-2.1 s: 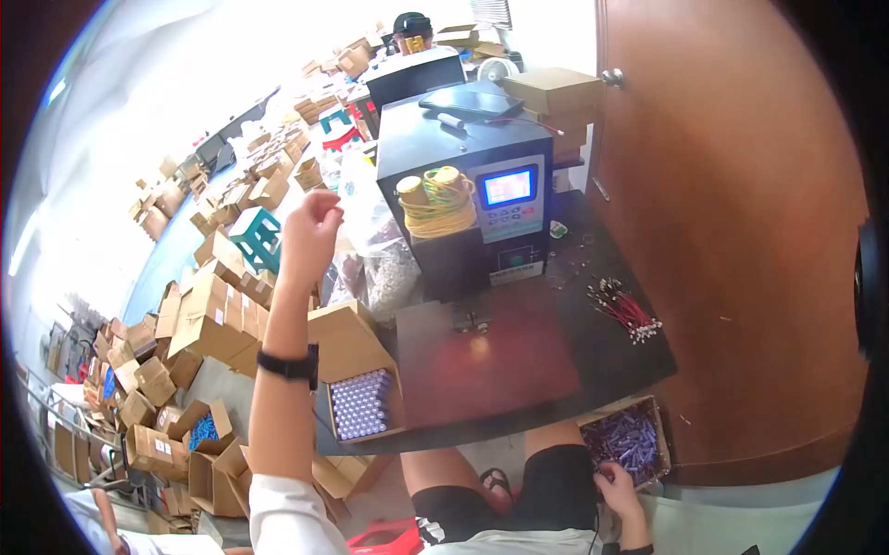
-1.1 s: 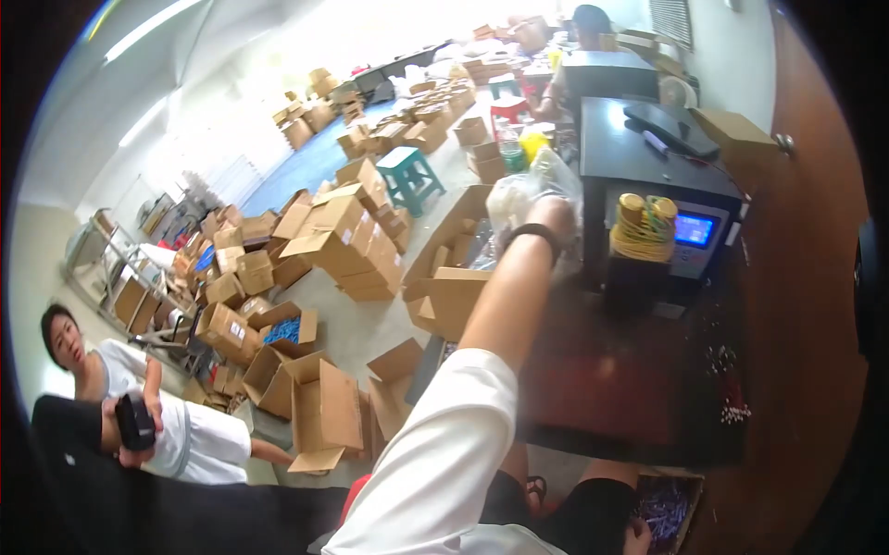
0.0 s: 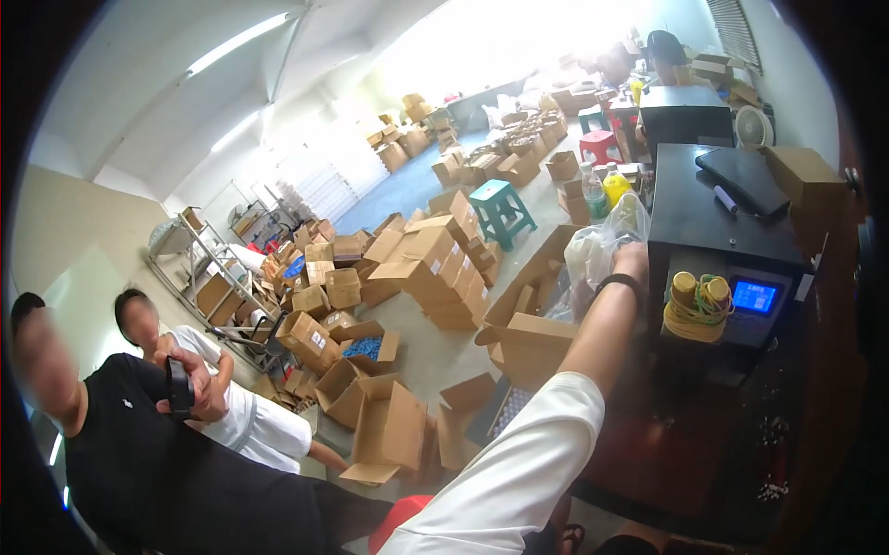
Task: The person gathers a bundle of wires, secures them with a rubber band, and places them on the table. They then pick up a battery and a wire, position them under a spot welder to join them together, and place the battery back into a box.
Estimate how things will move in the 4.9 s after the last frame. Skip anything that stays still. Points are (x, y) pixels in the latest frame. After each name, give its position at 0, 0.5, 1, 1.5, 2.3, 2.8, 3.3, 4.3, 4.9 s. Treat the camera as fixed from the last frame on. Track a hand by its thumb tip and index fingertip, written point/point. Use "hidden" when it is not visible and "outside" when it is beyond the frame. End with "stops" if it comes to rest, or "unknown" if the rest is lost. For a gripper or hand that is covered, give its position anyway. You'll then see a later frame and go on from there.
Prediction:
bundle of red and black wires: hidden hidden hidden (589, 195) (507, 187) (669, 526) outside outside outside
left hand: (645, 260)/(644, 256) (646, 252)/(641, 249) (619, 241)/(615, 225) (599, 166)/(575, 151) (488, 171)/(389, 146) (615, 533)/(609, 485) outside outside outside
right hand: outside outside outside outside outside/(663, 550) outside outside outside/(652, 554) outside

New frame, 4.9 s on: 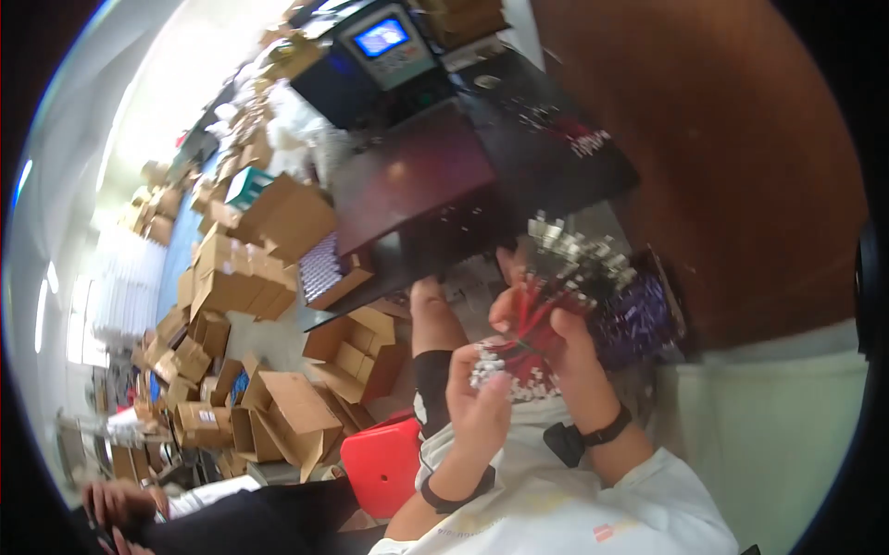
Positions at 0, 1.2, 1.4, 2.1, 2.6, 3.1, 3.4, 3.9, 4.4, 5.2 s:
bundle of red and black wires: (545, 305) (529, 310) (529, 305) (528, 299) (555, 296) (581, 308) (559, 294) (583, 293) (598, 284) (588, 327)
green rubber band: (524, 344) (513, 346) (514, 338) (511, 344) hidden hidden hidden hidden (548, 366) hidden
left hand: (504, 373)/(489, 345) (496, 354)/(499, 342) (495, 346)/(499, 337) (490, 360)/(490, 351) (468, 378)/(446, 370) (445, 404)/(462, 401) (478, 442)/(489, 420) (553, 458)/(544, 441) (547, 423)/(519, 423) (558, 372)/(554, 373)
right hand: (558, 318)/(507, 283) (501, 300)/(506, 316) (501, 289)/(500, 305) (500, 292)/(499, 307) (561, 291)/(549, 303) (617, 290)/(594, 298) (559, 291)/(550, 294) (597, 264)/(589, 274) (595, 257)/(605, 260) (577, 317)/(592, 307)

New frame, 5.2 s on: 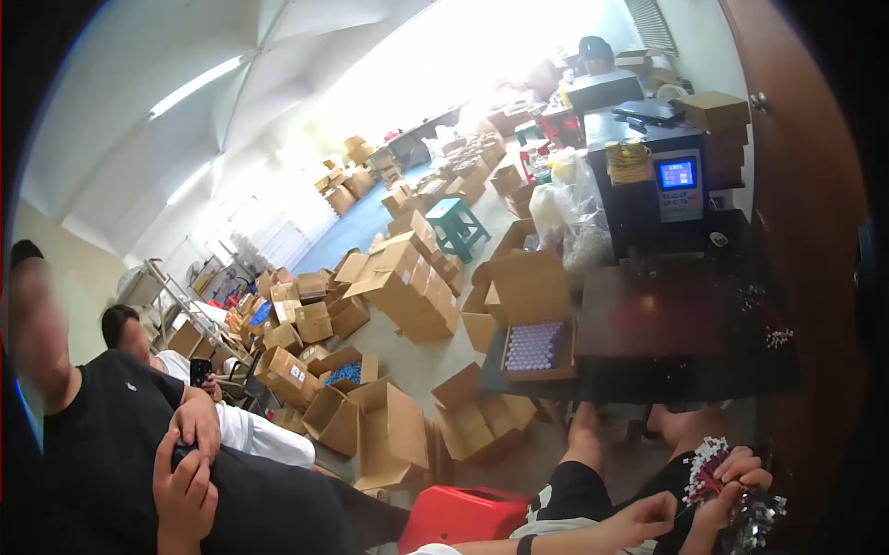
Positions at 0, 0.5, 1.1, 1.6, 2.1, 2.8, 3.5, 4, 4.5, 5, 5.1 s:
bundle of red and black wires: (732, 493) (737, 473) (747, 474) (742, 495) (756, 493) (740, 485) (744, 474) (752, 459) (736, 460) (795, 387) (793, 338)
green rubber band: hidden hidden (671, 491) (687, 508) (697, 500) (691, 503) (687, 473) (677, 520) hidden hidden hidden
left hand: (671, 521)/(669, 521) (647, 528)/(629, 544) (641, 492)/(634, 516) (666, 518)/(662, 532) (678, 484)/(682, 498) (662, 512)/(663, 516) (640, 447)/(677, 447) (664, 493)/(685, 495) (670, 524)/(679, 507) (614, 489)/(617, 478) (590, 476)/(591, 473)
right hand: (733, 483)/(739, 479) (734, 460)/(741, 463) (737, 460)/(747, 466) (749, 470)/(746, 480) (768, 470)/(762, 470) (734, 463)/(742, 467) (737, 488)/(734, 485) (772, 455)/(762, 459) (718, 471)/(736, 471) (786, 371)/(787, 381) (780, 328)/(785, 338)

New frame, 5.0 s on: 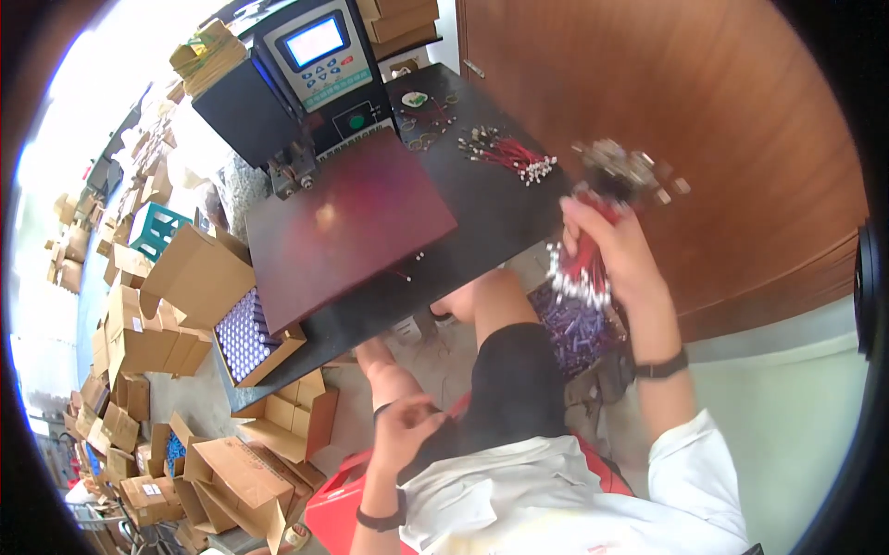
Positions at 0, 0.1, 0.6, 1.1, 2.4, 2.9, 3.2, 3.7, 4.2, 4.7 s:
bundle of red and black wires: (600, 225) (558, 163) (486, 165) (498, 158) stops
single red and black wire with white connector: hidden hidden hidden hidden (508, 237) (553, 273) (519, 229) (383, 184) (366, 175) (366, 175)
left hand: (440, 417)/(433, 404) (406, 417)/(405, 413) (364, 443)/(365, 439) (352, 455)/(355, 461) (297, 337)/(300, 320) (283, 339)/(286, 326) (270, 361)/(269, 353) (269, 361)/(272, 349) (300, 243)/(288, 217) (307, 233)/(290, 210)
right hand: (567, 206)/(575, 215) (529, 158)/(541, 166) (482, 164)/(504, 131) (492, 178)/(497, 167) (549, 241)/(542, 242) (565, 290)/(557, 288) (546, 234)/(538, 231) (402, 179)/(402, 184) (379, 168)/(381, 176) (383, 166)/(382, 174)

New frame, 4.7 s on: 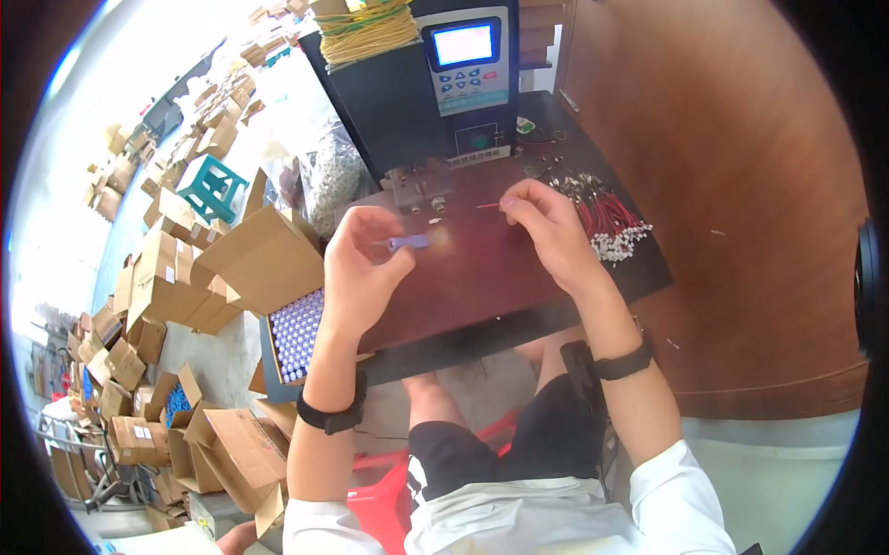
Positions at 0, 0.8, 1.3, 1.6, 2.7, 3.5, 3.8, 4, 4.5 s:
single red and black wire with white connector: (486, 207) (488, 202) (486, 201) (486, 199) (488, 213) (508, 193) (501, 194) (491, 198) hidden
purple cylindrical battery: (408, 243) (435, 227) (434, 221) (435, 220) (435, 236) (438, 237) (436, 235) (431, 224) (435, 219)
left hand: (409, 250)/(396, 221) (442, 238)/(423, 227) (445, 232)/(428, 221) (443, 232)/(422, 224) (442, 243)/(425, 238) (441, 243)/(427, 236) (442, 243)/(428, 226) (439, 236)/(426, 226) (444, 228)/(431, 219)

